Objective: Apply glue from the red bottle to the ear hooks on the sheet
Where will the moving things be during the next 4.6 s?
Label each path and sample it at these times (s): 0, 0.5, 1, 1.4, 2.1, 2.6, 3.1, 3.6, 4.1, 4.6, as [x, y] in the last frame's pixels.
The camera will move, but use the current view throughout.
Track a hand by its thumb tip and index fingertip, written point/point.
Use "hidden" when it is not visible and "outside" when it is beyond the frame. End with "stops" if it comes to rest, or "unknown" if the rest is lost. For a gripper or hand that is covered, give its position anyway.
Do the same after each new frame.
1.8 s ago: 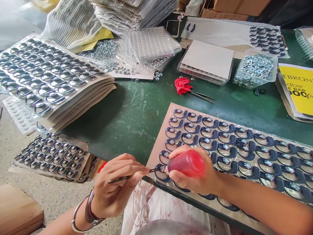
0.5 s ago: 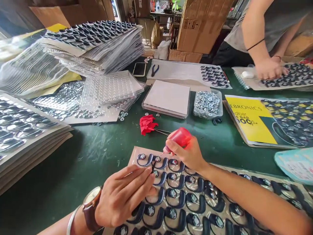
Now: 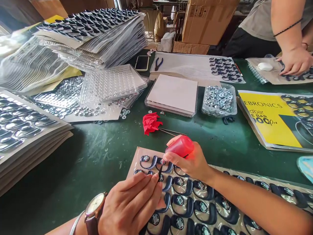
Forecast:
red glue bottle: [179, 148] [182, 145] [184, 144] [184, 146] [182, 154] [182, 162] [180, 165] [181, 164] [185, 165] [184, 166]
black tweezers: [159, 174] [160, 174] [158, 174] [155, 176] [143, 157] [153, 193] [154, 193] [154, 193] [154, 192] [144, 195]
left hand: [156, 202]/[162, 188] [154, 202]/[161, 188] [155, 194]/[162, 184] [152, 188]/[161, 181] [149, 156]/[155, 160] [146, 227]/[153, 207] [150, 228]/[154, 207] [149, 226]/[155, 206] [145, 219]/[154, 206] [143, 200]/[154, 198]
right hand: [165, 157]/[169, 149] [168, 151]/[172, 153] [170, 149]/[173, 151] [171, 149]/[174, 153] [166, 163]/[171, 155] [166, 170]/[171, 167] [164, 175]/[169, 169] [165, 172]/[171, 170] [168, 170]/[173, 170] [168, 172]/[172, 173]

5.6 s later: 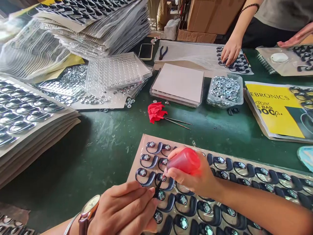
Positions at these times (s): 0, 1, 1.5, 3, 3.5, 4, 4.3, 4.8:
red glue bottle: [183, 161] [186, 162] [187, 164] [183, 187] [186, 181] [188, 181] [189, 184] [186, 196]
black tweezers: [157, 189] [158, 189] [157, 190] [155, 221] [156, 219] [156, 219] [153, 221] [129, 216]
left hand: [151, 230]/[155, 205] [153, 223]/[156, 202] [148, 216]/[155, 204] outside outside outside outside [139, 209]/[147, 212]
right hand: [168, 172]/[171, 167] [169, 168]/[174, 166] [170, 171]/[177, 172] [164, 201]/[168, 193] [169, 189]/[174, 188] [170, 188]/[173, 183] [170, 190]/[173, 186] [165, 215]/[169, 196]

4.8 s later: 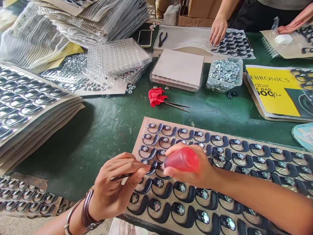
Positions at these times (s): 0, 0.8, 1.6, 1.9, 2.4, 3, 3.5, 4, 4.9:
red glue bottle: [182, 160] [179, 172] [183, 170] [182, 170] [181, 175] [183, 177] [179, 195] [180, 192] [182, 194]
black tweezers: [133, 174] [153, 202] [153, 201] [152, 201] [141, 199] [139, 210] outside outside outside
left hand: [141, 170]/[148, 171] outside/[152, 216] outside/[152, 219] outside/[151, 218] [139, 201]/[149, 202] [133, 222]/[143, 216] outside outside outside
right hand: [164, 173]/[168, 161] [160, 185]/[165, 175] [164, 178]/[171, 174] [165, 178]/[169, 177] [163, 187]/[167, 183] [164, 209]/[168, 187] [159, 212]/[166, 205] [161, 206]/[171, 207] [163, 207]/[165, 197]

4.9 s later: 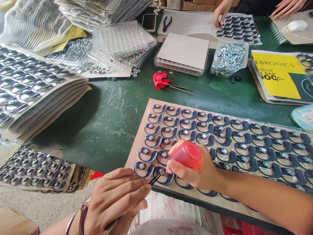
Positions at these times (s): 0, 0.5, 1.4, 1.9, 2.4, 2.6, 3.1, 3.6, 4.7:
red glue bottle: [185, 155] [183, 162] [221, 90] [211, 85] [208, 88] [209, 88] [210, 87] [212, 88] [216, 88]
black tweezers: [146, 188] [128, 179] [171, 133] [188, 107] [188, 109] [189, 108] [189, 106] [191, 103] [186, 112]
left hand: [143, 200]/[153, 193] [138, 174]/[147, 176] [172, 146]/[179, 136] [189, 118]/[191, 113] [187, 123]/[190, 117] [187, 121]/[191, 116] [187, 119]/[191, 115] [190, 109]/[194, 109] [182, 121]/[186, 118]
right hand: [168, 165]/[169, 159] [165, 176]/[169, 170] [213, 86]/[203, 100] [200, 87]/[200, 92] [196, 90]/[197, 95] [197, 90]/[197, 95] [199, 88]/[200, 95] [200, 86]/[201, 97] [203, 90]/[202, 97]

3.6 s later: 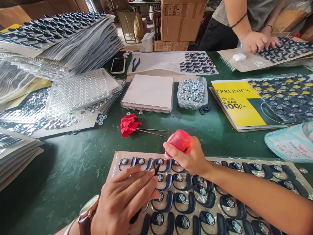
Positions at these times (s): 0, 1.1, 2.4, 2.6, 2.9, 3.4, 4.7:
red glue bottle: [178, 142] [180, 150] [177, 158] [178, 158] [179, 159] [179, 161] [179, 176]
black tweezers: [155, 175] [150, 189] [154, 191] [153, 192] [149, 191] [132, 192] [153, 216]
left hand: [152, 191]/[158, 184] [143, 213]/[151, 199] [148, 229]/[155, 209] [147, 220]/[153, 207] [141, 207]/[151, 202] [135, 193]/[145, 191] outside
right hand: [164, 145]/[170, 153] [164, 159]/[169, 159] [162, 165]/[168, 167] [164, 164]/[168, 167] [164, 166]/[167, 167] [163, 178]/[168, 173] [162, 188]/[168, 186]

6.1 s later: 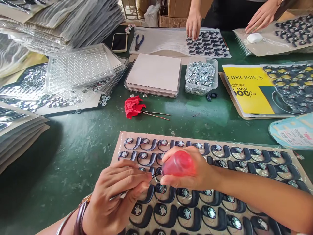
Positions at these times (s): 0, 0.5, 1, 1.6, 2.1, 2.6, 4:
red glue bottle: [179, 164] [187, 168] [181, 181] [186, 178] [186, 176] [186, 179] [197, 114]
black tweezers: [139, 183] [147, 212] [156, 213] [157, 212] [157, 212] [146, 224] outside
crumpled red cloth: [134, 107] [134, 107] [134, 107] [134, 107] [134, 107] [134, 107] [126, 104]
left hand: [141, 183]/[153, 182] outside/[149, 226] outside/[156, 229] outside/[155, 232] outside/[155, 232] [141, 234]/[154, 228] outside
right hand: [163, 185]/[167, 169] [171, 173]/[175, 172] [164, 195]/[168, 182] [168, 185]/[174, 181] [168, 182]/[173, 182] [168, 188]/[173, 186] [124, 102]/[122, 102]

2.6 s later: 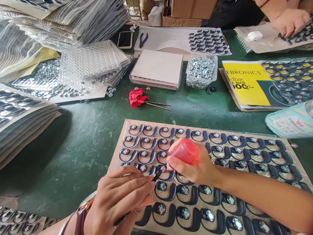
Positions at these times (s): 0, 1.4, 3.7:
red glue bottle: [183, 151] [195, 100] [195, 100]
black tweezers: [148, 187] [49, 214] hidden
crumpled red cloth: [137, 98] [130, 94] [151, 103]
cardboard sheet of ear hooks: [204, 173] [204, 173] [186, 163]
left hand: [144, 194]/[155, 190] [66, 203]/[83, 198] unknown
right hand: [168, 160]/[172, 161] [129, 91]/[127, 92] [187, 181]/[178, 148]

